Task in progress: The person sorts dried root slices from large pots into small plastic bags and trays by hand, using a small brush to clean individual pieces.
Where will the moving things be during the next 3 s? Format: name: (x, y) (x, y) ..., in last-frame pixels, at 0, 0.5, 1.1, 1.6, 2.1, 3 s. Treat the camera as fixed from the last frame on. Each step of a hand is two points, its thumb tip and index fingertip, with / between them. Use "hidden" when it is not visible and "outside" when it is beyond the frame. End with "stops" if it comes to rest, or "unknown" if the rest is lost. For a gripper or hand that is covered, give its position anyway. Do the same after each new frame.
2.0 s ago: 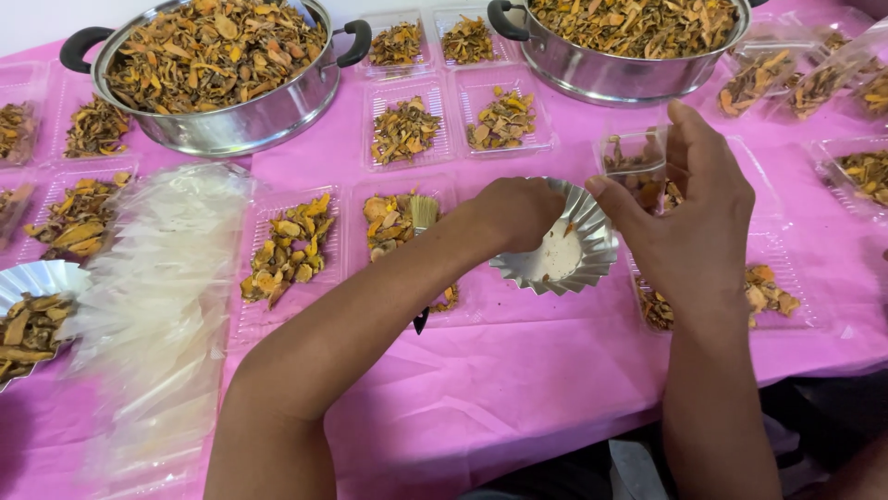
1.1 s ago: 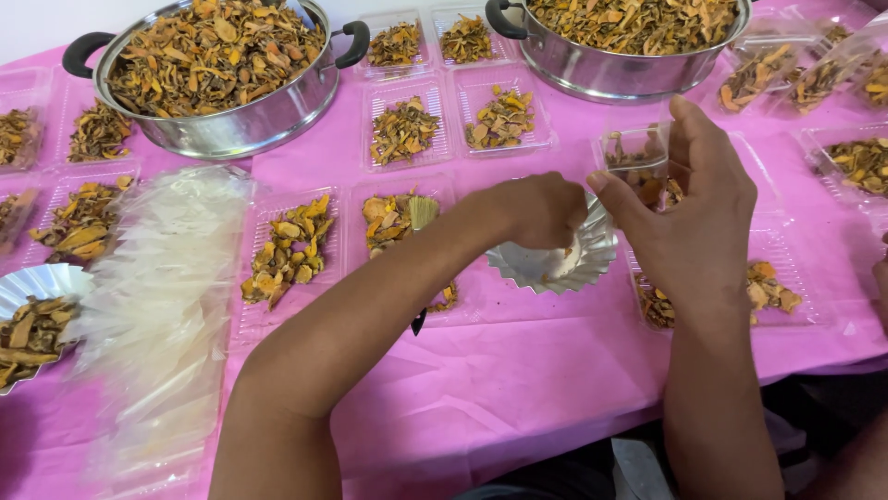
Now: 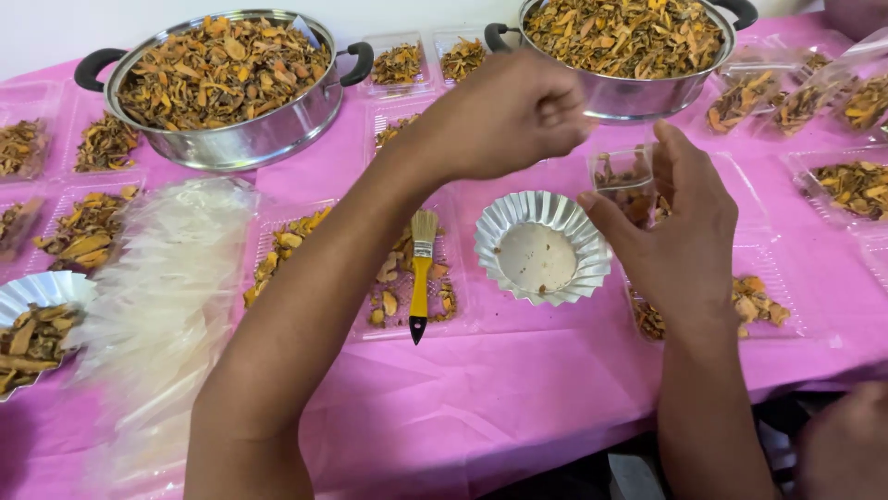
small clear zip bag of root slices: (624, 187) (618, 188) (625, 184) (612, 188) (542, 327) (517, 277)
left hand: (580, 131)/(540, 134) (552, 191)/(512, 204) (518, 259)/(523, 268) (563, 157)/(546, 173) (506, 372)/(494, 375) (477, 284)/(456, 300)
right hand: (586, 197)/(661, 126) (579, 202)/(654, 125) (586, 199)/(661, 121) (571, 210)/(639, 124) (501, 368)/(575, 270) (553, 256)/(554, 267)

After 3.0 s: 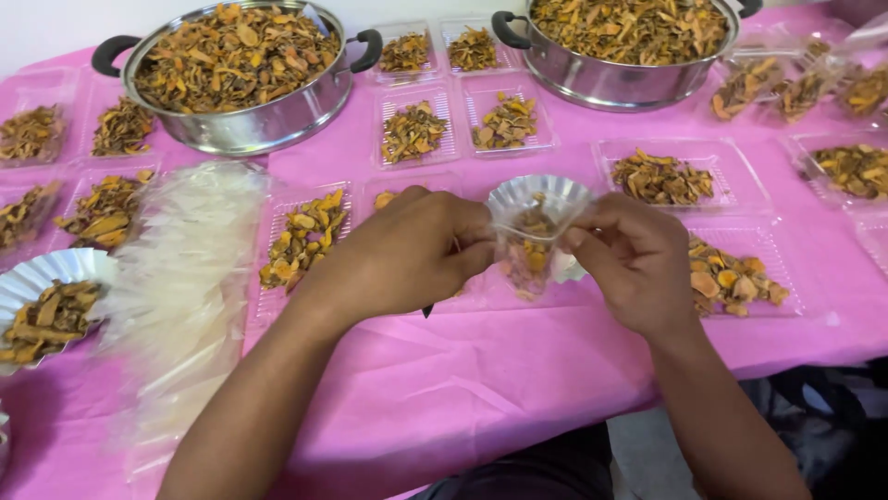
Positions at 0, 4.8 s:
small clear zip bag of root slices: (530, 247) (561, 319)
right hand: (564, 229)/(565, 240) (536, 348)/(556, 288)

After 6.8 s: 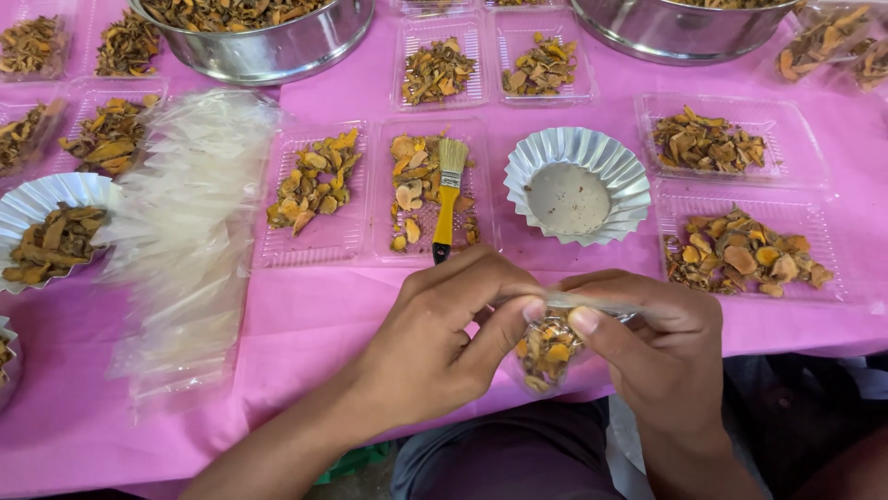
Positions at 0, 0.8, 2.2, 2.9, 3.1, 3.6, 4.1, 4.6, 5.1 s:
small clear zip bag of root slices: (551, 344) (544, 361) (556, 406) (545, 375) (540, 355) (541, 349) (550, 336) (556, 337) (547, 343)
left hand: (536, 305)/(543, 305) (545, 309)/(542, 312) (547, 369)/(483, 362) (509, 347)/(510, 352) (504, 340)/(500, 343) (498, 313)/(507, 325) (492, 327)/(504, 342) (512, 321)/(517, 325) (503, 318)/(503, 325)
right hand: (576, 314)/(565, 299) (579, 313)/(552, 303) (605, 355)/(562, 343) (620, 335)/(577, 316) (600, 326)/(564, 309) (594, 311)/(579, 295) (617, 333)/(589, 319) (621, 304)/(607, 302) (607, 306)/(586, 308)

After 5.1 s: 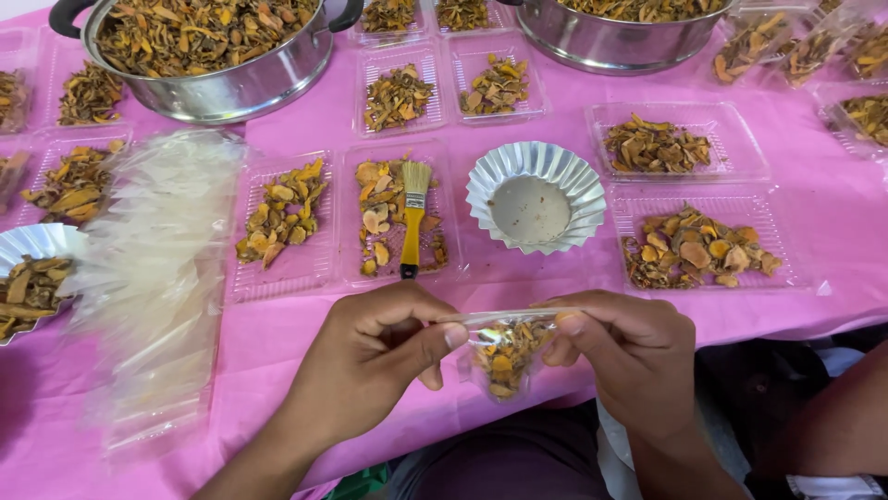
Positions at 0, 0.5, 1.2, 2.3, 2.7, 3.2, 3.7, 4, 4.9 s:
small clear zip bag of root slices: (508, 351) (411, 244) (284, 83) (282, 89) (269, 86) stops
yellow-handled brush: (412, 222) (412, 222) (412, 222) (412, 222) (412, 222) (410, 217) (315, 169) (331, 108) (301, 178)
left hand: (463, 331)/(465, 337) (320, 209)/(337, 226) (237, 58)/(246, 65) (235, 48)/(199, 30) (275, 123)/(252, 110) (395, 280)/(411, 270) (293, 168)/(290, 147) (303, 45)/(299, 66) (309, 164)/(315, 167)
right hand: (564, 310)/(546, 313) (564, 323)/(553, 277) (555, 290)/(539, 287) (550, 288)/(533, 290) (547, 288)/(531, 292) (534, 296)/(527, 298) (472, 239)/(463, 225) (410, 211)/(398, 211) (381, 222)/(384, 216)

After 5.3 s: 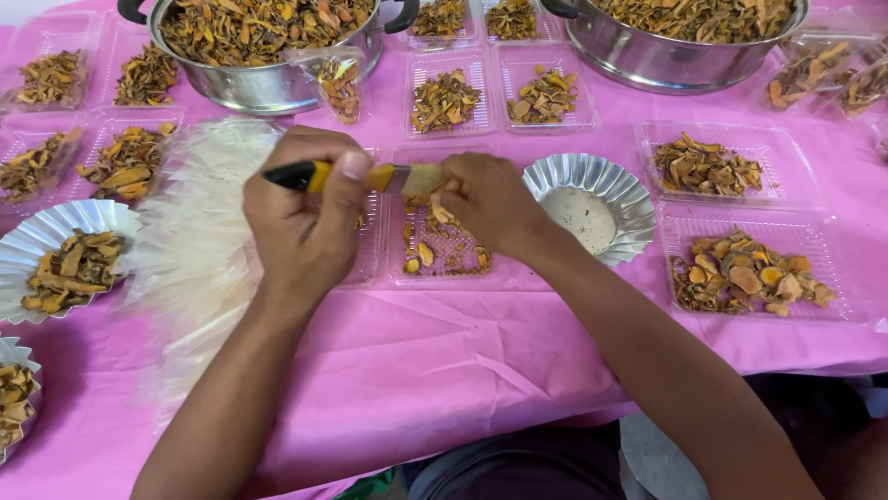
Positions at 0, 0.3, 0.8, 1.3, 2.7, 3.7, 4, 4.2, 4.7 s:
yellow-handled brush: (358, 178) (355, 174) (347, 168) (329, 159) (351, 183) (358, 182) (367, 182) (364, 180) (350, 200)
small bunch of dried root slices: (443, 206) (450, 183) (450, 168) (456, 143) (444, 140) (453, 140) (458, 137) stops
left hand: (349, 153)/(356, 158) (346, 144)/(354, 156) (332, 145)/(340, 152) (305, 135)/(319, 146) (353, 163)/(345, 168) (379, 171)/(380, 142) (393, 174)/(386, 153) (391, 171)/(374, 161) (380, 173)/(370, 184)
right hand: (444, 200)/(435, 191) (448, 173)/(443, 158) (451, 172)/(442, 131) (459, 163)/(456, 118) (447, 165)/(432, 131) (460, 151)/(449, 118) (464, 145)/(456, 116) stops

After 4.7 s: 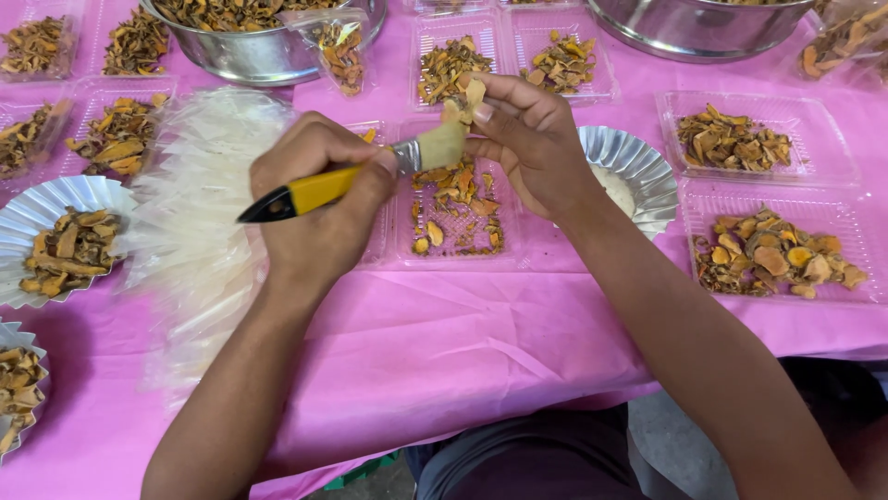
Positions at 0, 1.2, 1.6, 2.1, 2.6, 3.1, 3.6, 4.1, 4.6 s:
yellow-handled brush: (355, 176) (376, 168) (376, 181) (373, 157) (369, 183) (392, 180) (361, 179) (372, 170) (352, 162)
small bunch of dried root slices: (466, 101) (471, 98) (471, 97) (478, 95) (482, 92) (485, 87) (478, 90) (468, 112) (470, 96)
left hand: (387, 147)/(376, 159) (397, 149)/(391, 154) (399, 156)/(389, 169) (402, 151)/(389, 147) (399, 158)/(384, 170) (412, 168)/(398, 174) (388, 161)/(375, 170) (394, 151)/(380, 152) (378, 138)/(364, 149)
right hand: (480, 113)/(468, 82) (476, 112)/(460, 90) (493, 99)/(469, 78) (493, 98)/(471, 78) (502, 91)/(483, 73) (496, 97)/(477, 78) (484, 108)/(475, 84) (447, 146)/(461, 87) (472, 128)/(464, 77)

